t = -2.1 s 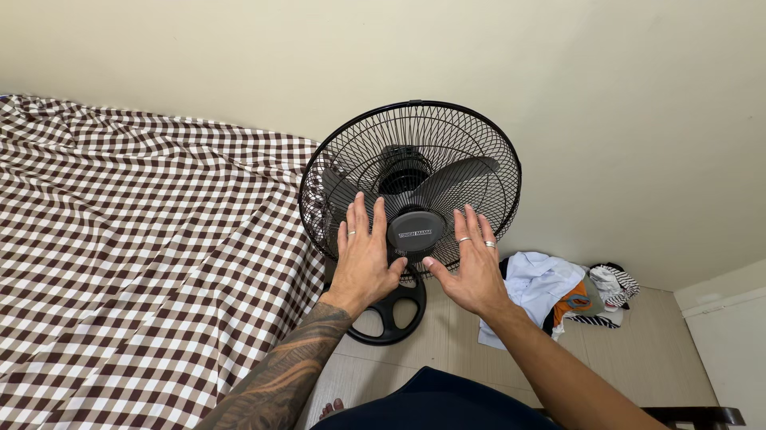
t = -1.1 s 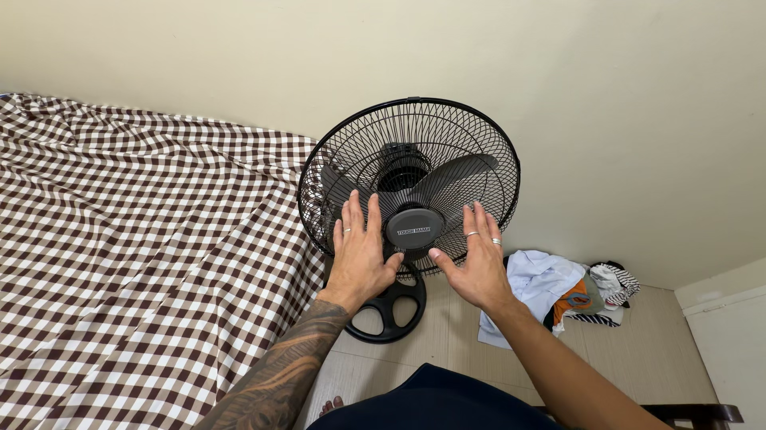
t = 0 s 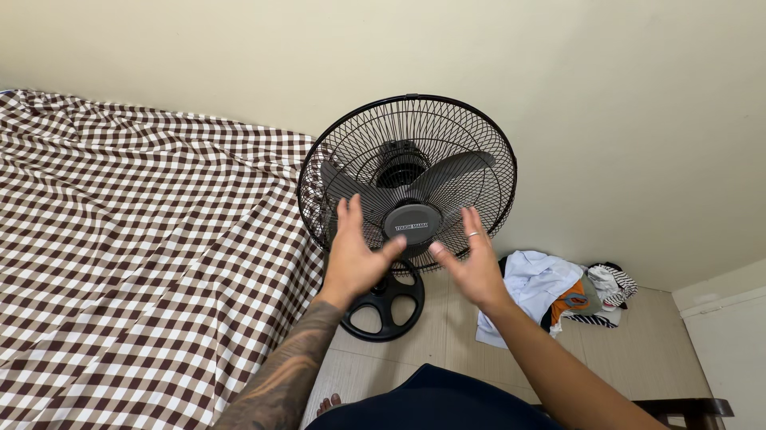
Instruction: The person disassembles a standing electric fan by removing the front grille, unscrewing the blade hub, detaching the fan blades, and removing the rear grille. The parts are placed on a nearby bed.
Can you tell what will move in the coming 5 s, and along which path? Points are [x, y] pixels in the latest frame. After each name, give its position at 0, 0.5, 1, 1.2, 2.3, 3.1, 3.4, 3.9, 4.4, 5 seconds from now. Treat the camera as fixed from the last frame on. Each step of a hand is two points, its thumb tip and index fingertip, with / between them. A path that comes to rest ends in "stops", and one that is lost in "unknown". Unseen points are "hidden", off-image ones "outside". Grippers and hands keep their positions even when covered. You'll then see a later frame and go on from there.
black wire front grille with round logo badge: [409, 201] [409, 201] [398, 205] [393, 199] [398, 210] [411, 214] [404, 218] [400, 216] [403, 214] [417, 206]
left hand: [403, 241]/[351, 193] [280, 218]/[342, 194] [303, 162]/[297, 176] [306, 155]/[275, 168] [297, 160]/[304, 179] [303, 169]/[296, 191] [291, 171]/[295, 193] [284, 170]/[287, 191] [286, 169]/[289, 188] [285, 205]/[310, 221]
right hand: [431, 245]/[466, 206] [534, 221]/[473, 199] [507, 168]/[524, 168] [487, 177]/[502, 170] [441, 126]/[447, 111] [528, 173]/[511, 193] [516, 214]/[507, 219] [516, 173]/[516, 193] [532, 179]/[520, 172] [491, 256]/[478, 266]

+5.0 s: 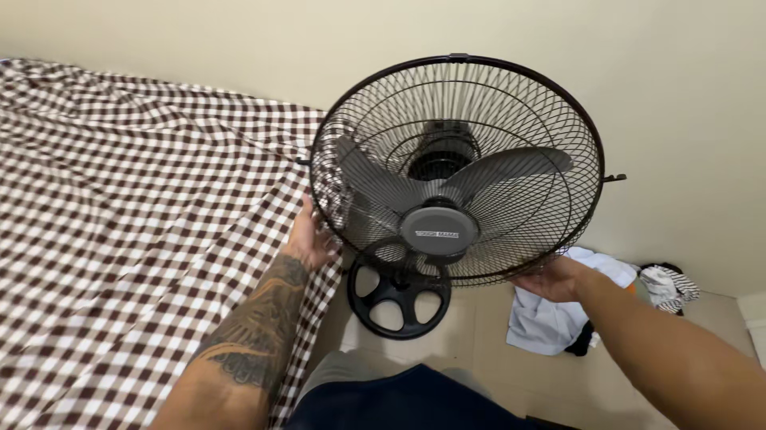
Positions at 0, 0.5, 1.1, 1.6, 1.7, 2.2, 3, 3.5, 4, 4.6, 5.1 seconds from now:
black wire front grille with round logo badge: [448, 197] [440, 198] [433, 194] [426, 189] [424, 188] [427, 177] [435, 197] [431, 210] [410, 205] [256, 267] [191, 287]
black standing fan body with rear grille: [444, 155] [437, 157] [427, 156] [423, 153] [422, 152] [423, 142] [428, 161] [428, 167] stops
left hand: [305, 192]/[331, 210] [334, 237]/[352, 246] [339, 233]/[372, 245] [334, 233]/[364, 248] [334, 234]/[365, 245] [314, 246]/[334, 255] [321, 153]/[303, 168] [313, 164]/[292, 188] [258, 165]/[273, 174] [96, 301]/[95, 298] [80, 373]/[90, 350]
right hand: [527, 255]/[512, 265] [510, 271]/[503, 270] [518, 236]/[485, 235] [511, 238]/[475, 232] [511, 240]/[475, 233] [519, 236]/[483, 237] [568, 184]/[533, 174] [579, 187]/[540, 191] [567, 190]/[538, 206] [395, 186]/[381, 191] [330, 207]/[319, 208]

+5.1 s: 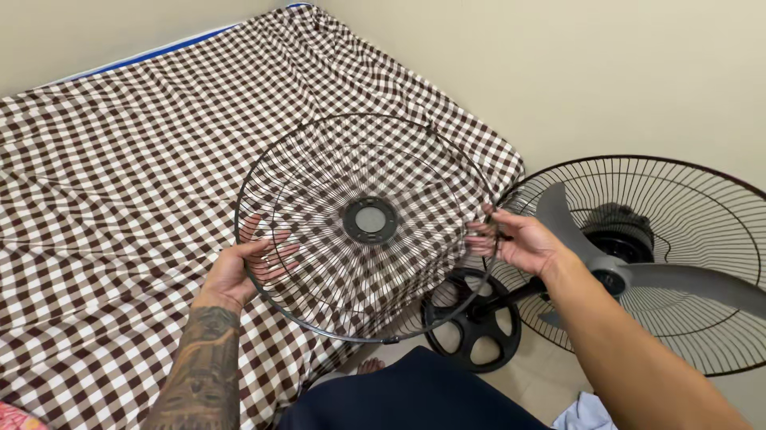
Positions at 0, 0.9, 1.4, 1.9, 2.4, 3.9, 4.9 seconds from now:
black wire front grille with round logo badge: [369, 222] [335, 172] [318, 171] [329, 175] [337, 189] stops
left hand: [264, 241]/[271, 227] [310, 237]/[300, 226] [306, 201]/[310, 217] [325, 224]/[331, 236] [493, 229]/[488, 227] [546, 231]/[522, 212] [572, 217]/[570, 212]
right hand: [497, 213]/[483, 209] [433, 235]/[437, 234] [462, 256]/[458, 261] [472, 257]/[466, 261] [579, 287]/[562, 294] [569, 297]/[562, 302] [591, 270]/[574, 289]

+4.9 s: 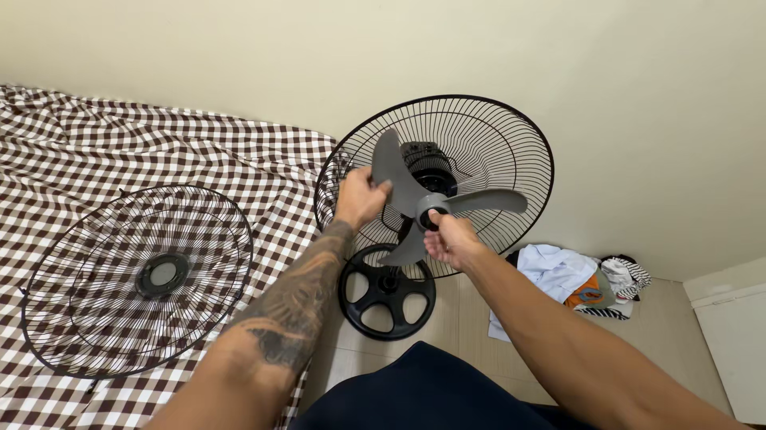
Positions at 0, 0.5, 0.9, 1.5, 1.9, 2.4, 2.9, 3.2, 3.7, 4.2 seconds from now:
gray three-blade fan propeller: [432, 209] [427, 211] [431, 209] [422, 214] [415, 210] [420, 211] [418, 212] [422, 211] [412, 219] [413, 215]
small black blade hub cap: [432, 219] [427, 224] [435, 221] [426, 226] [420, 222] [423, 223] [420, 222] [423, 223] [416, 235] [414, 228]
left hand: [389, 184]/[387, 180] [405, 175]/[403, 178] [390, 182]/[390, 189] [400, 177]/[383, 180] [394, 176]/[381, 173] [397, 172]/[382, 165] [388, 168]/[378, 174] [391, 166]/[381, 171] [408, 175]/[396, 173] [376, 180]/[359, 186]
right hand: [431, 215]/[428, 236] [408, 229]/[430, 235] [422, 217]/[434, 231] [410, 224]/[425, 238] [409, 229]/[426, 229] [435, 219]/[411, 227] [434, 218]/[410, 225] [440, 217]/[407, 226] [396, 233]/[416, 239] [405, 213]/[404, 234]

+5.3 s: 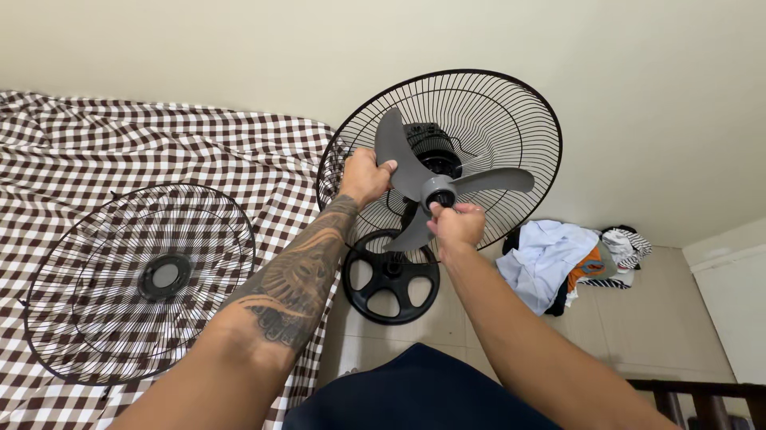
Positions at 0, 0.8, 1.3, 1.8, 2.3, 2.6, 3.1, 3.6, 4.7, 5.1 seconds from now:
small black blade hub cap: [440, 199] [434, 203] [428, 201] [429, 199] [429, 198] [428, 199] [427, 198] [428, 201] [269, 317] [207, 353]
left hand: [394, 162]/[390, 168] [390, 162]/[386, 169] [391, 177]/[375, 180] [402, 195]/[416, 203] [400, 201]/[421, 216] [398, 201]/[418, 212] [401, 202]/[408, 207] [389, 201]/[400, 202] [272, 319]/[275, 316] [218, 355]/[219, 356]
right hand: [436, 200]/[453, 205] [454, 203]/[449, 213] [443, 215]/[445, 199] [464, 201]/[467, 181] [463, 199]/[447, 205] [459, 199]/[441, 207] [450, 198]/[439, 205] [449, 197]/[439, 205] [346, 259]/[344, 261] [317, 266]/[319, 271]

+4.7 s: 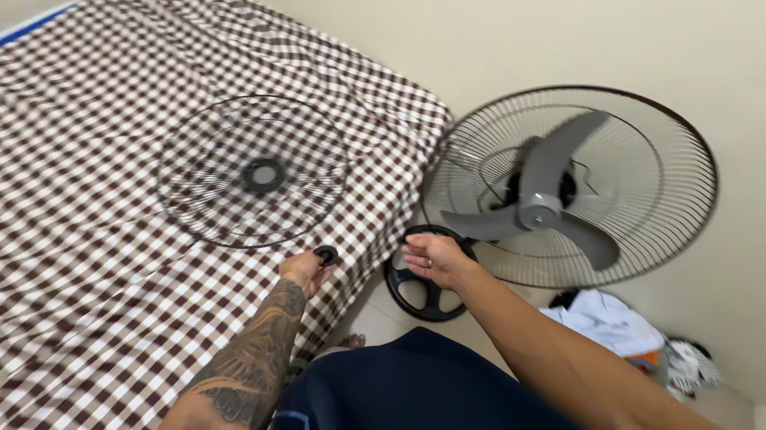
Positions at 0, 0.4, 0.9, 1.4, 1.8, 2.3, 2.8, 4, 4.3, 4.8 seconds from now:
gray three-blade fan propeller: [539, 210] [539, 210] [539, 210] [516, 223] [524, 219] [532, 223] [505, 238] [338, 179] [342, 187] [257, 173]
small black blade hub cap: [326, 256] [259, 260] [235, 285] [242, 289] stops
left hand: [317, 257]/[319, 256] [260, 265]/[259, 266] [238, 291]/[238, 300] [484, 236]/[480, 202] [514, 239]/[510, 206] [514, 234]/[516, 211] [487, 230]/[488, 227] [327, 202]/[334, 196] [333, 208]/[341, 205] [257, 176]/[253, 178]
right hand: [412, 238]/[407, 238] [383, 231]/[380, 236] [446, 248]/[441, 252] [542, 246]/[567, 215] [515, 241]/[536, 213] [522, 241]/[540, 222] [518, 251]/[522, 230] [453, 189]/[445, 206] [423, 181]/[420, 196] [366, 168]/[362, 188]

